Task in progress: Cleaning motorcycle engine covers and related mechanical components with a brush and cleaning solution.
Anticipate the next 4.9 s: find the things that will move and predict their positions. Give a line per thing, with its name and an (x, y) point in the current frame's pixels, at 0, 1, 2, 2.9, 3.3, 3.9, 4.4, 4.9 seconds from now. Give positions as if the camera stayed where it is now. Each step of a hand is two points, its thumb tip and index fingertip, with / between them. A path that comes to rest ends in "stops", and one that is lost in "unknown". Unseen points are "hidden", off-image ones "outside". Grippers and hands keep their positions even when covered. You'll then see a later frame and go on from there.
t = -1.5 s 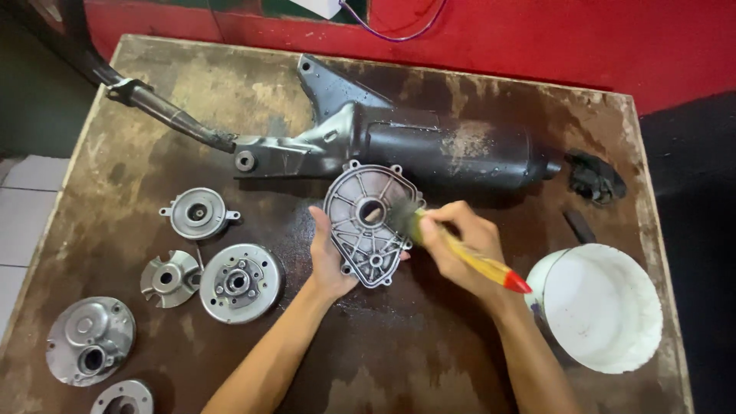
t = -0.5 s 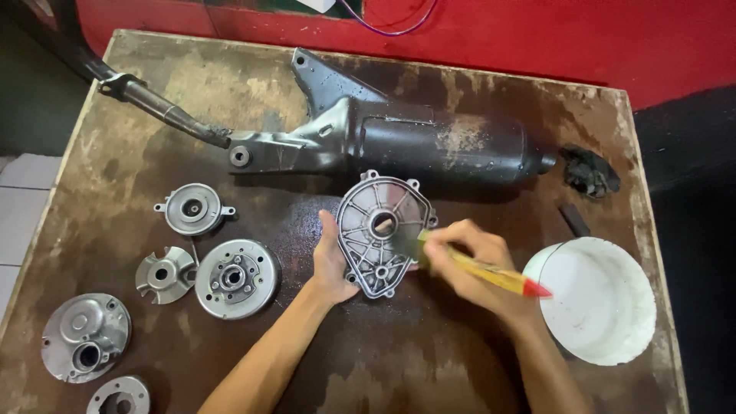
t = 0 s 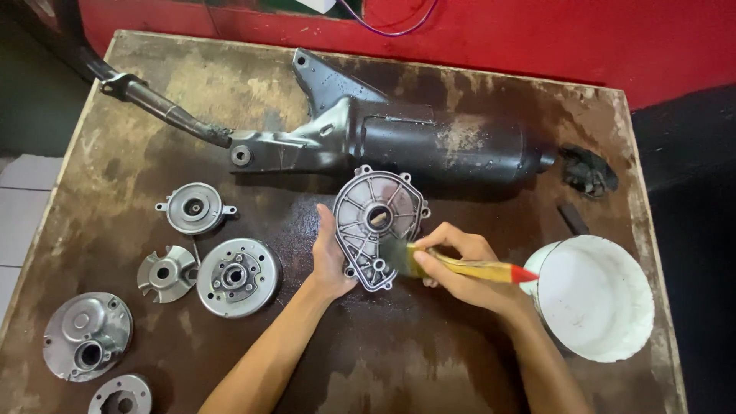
ribbed silver engine cover: (378, 228) (379, 224) (385, 227) (404, 241) (413, 248) (398, 236) (369, 219) (368, 219)
yellow paintbrush with red tip: (454, 266) (469, 254) (474, 256) (474, 262) (465, 266) (459, 267) (468, 262) (465, 270)
left hand: (320, 203)/(379, 198) (323, 203)/(388, 198) (334, 204)/(392, 199) (354, 215)/(418, 217) (361, 224)/(420, 232) (338, 214)/(400, 218) (308, 211)/(365, 193) (309, 210)/(374, 187)
right hand: (421, 252)/(420, 243) (443, 230)/(444, 220) (451, 226)/(454, 217) (437, 242)/(440, 221) (415, 258)/(414, 238) (413, 265)/(410, 245) (425, 251)/(421, 238) (419, 261)/(415, 248)

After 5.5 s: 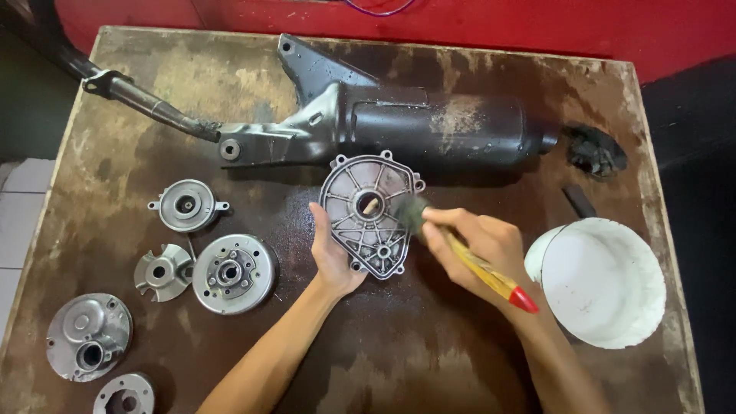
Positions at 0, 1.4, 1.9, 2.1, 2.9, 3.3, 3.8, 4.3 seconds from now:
ribbed silver engine cover: (370, 215) (399, 231) (402, 233) (398, 231) (399, 238) (396, 234) (380, 224) (376, 221)
yellow paintbrush with red tip: (463, 253) (458, 268) (451, 270) (458, 262) (457, 264) (451, 258) (462, 256) (458, 255)
left hand: (311, 202)/(369, 185) (347, 218)/(402, 215) (348, 220)/(405, 219) (342, 215)/(403, 211) (346, 221)/(406, 215) (343, 215)/(398, 212) (327, 203)/(376, 198) (325, 200)/(373, 194)
right hand: (431, 225)/(434, 213) (419, 240)/(420, 217) (413, 249)/(413, 217) (412, 247)/(412, 231) (419, 242)/(422, 215) (415, 241)/(411, 227) (432, 235)/(428, 229) (422, 243)/(420, 239)

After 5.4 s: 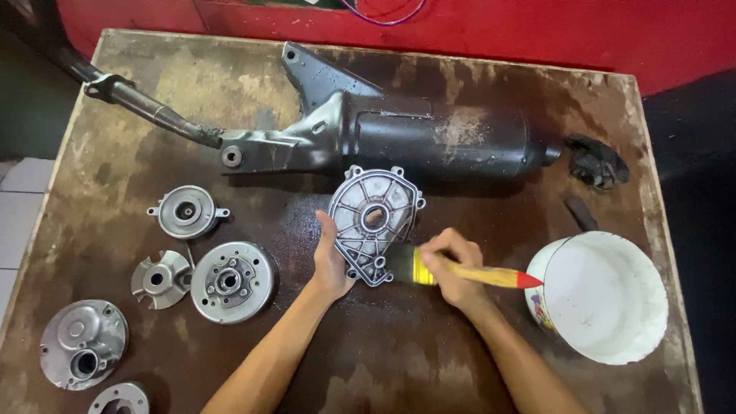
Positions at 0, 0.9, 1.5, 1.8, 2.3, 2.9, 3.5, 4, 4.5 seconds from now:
yellow paintbrush with red tip: (462, 271) (460, 266) (463, 253) (470, 252) (458, 267) (463, 251) (454, 253) (460, 253) (451, 264)
right hand: (420, 257)/(425, 255) (422, 251)/(428, 251) (431, 236)/(435, 231) (450, 232)/(455, 229) (422, 251)/(429, 250) (437, 232)/(442, 228) (439, 230)/(443, 223) (433, 234)/(435, 229) (417, 250)/(423, 245)

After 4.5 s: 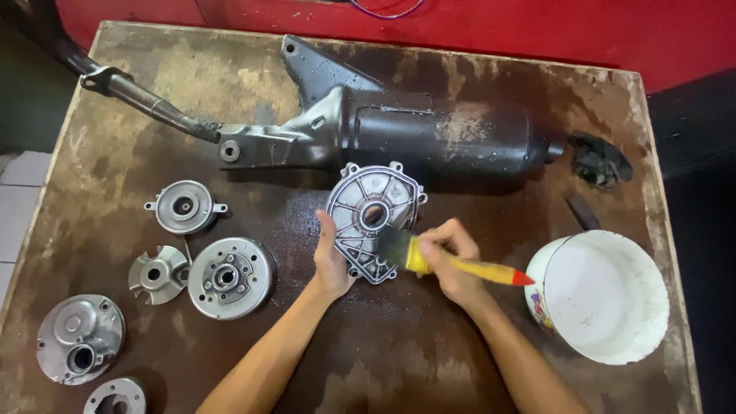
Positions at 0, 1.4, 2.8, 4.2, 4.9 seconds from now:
yellow paintbrush with red tip: (453, 263) (454, 259) (456, 265) (464, 252) (461, 252)
left hand: (319, 210)/(368, 195) (320, 211)/(370, 198) (301, 207)/(355, 186) (315, 206)/(369, 193) (312, 205)/(371, 191)
right hand: (418, 249)/(424, 244) (421, 246)/(429, 236) (425, 249)/(431, 244) (430, 234)/(435, 229) (431, 214)/(436, 204)

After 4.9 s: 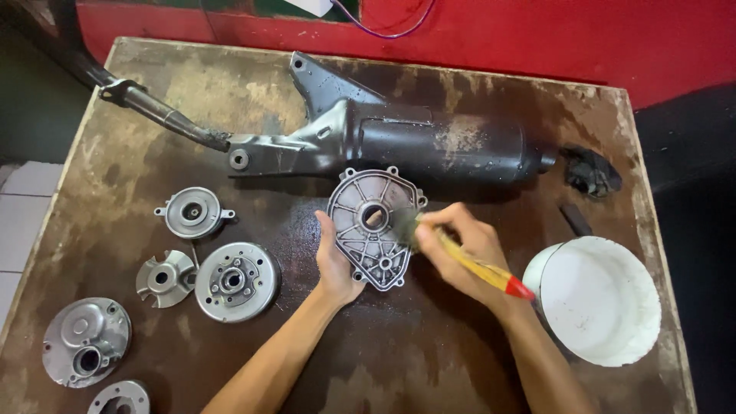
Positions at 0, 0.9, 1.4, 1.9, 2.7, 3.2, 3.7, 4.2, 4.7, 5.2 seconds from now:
ribbed silver engine cover: (375, 228) (388, 230) (390, 232) (390, 236) (394, 238) (389, 234) (381, 231) (374, 228) (372, 229) (345, 225)
yellow paintbrush with red tip: (460, 256) (431, 246) (433, 238) (441, 246) (444, 260) (433, 267) (442, 262) (456, 258) (453, 276) (562, 249)
left hand: (317, 210)/(373, 198) (332, 211)/(395, 213) (339, 211)/(396, 210) (338, 214)/(395, 210) (342, 220)/(396, 218) (336, 215)/(388, 212) (328, 212)/(387, 206) (317, 212)/(376, 199) (311, 213)/(370, 197) (277, 216)/(332, 195)
right hand: (432, 219)/(436, 210) (384, 233)/(389, 217) (404, 206)/(411, 193) (397, 235)/(399, 222) (405, 252)/(406, 232) (399, 241)/(409, 221) (401, 247)/(403, 232) (411, 248)/(414, 235) (407, 275)/(410, 259) (489, 218)/(495, 200)

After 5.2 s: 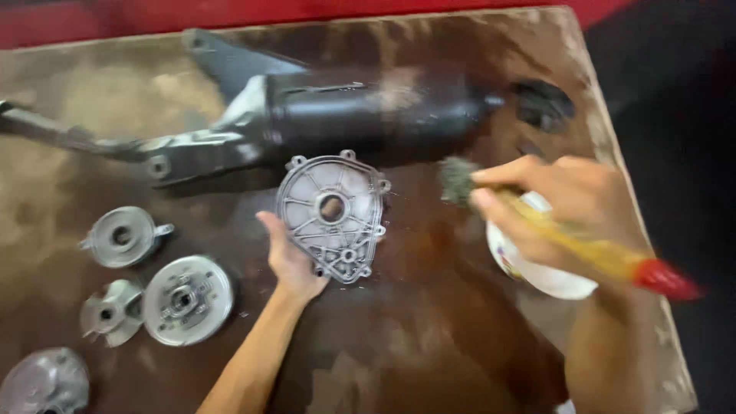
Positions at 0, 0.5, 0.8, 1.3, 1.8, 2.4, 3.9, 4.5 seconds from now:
ribbed silver engine cover: (333, 216) (245, 230) (299, 222) (384, 228) (396, 231) stops
yellow paintbrush with red tip: (558, 232) (490, 190) (534, 208) (436, 257) (452, 242) (445, 251) (450, 261) (453, 252)
left hand: (260, 212)/(318, 185) (165, 246)/(216, 195) (228, 225)/(274, 189) (329, 215)/(382, 207) (345, 215)/(396, 208) (347, 217)/(398, 217) (347, 221)/(398, 213) (346, 224)/(398, 211)
right hand: (479, 202)/(485, 183) (460, 200)/(461, 195) (473, 182)/(478, 169) (387, 248)/(390, 236) (415, 204)/(421, 192) (406, 217)/(409, 205) (414, 221)/(417, 209) (416, 222)/(423, 201)

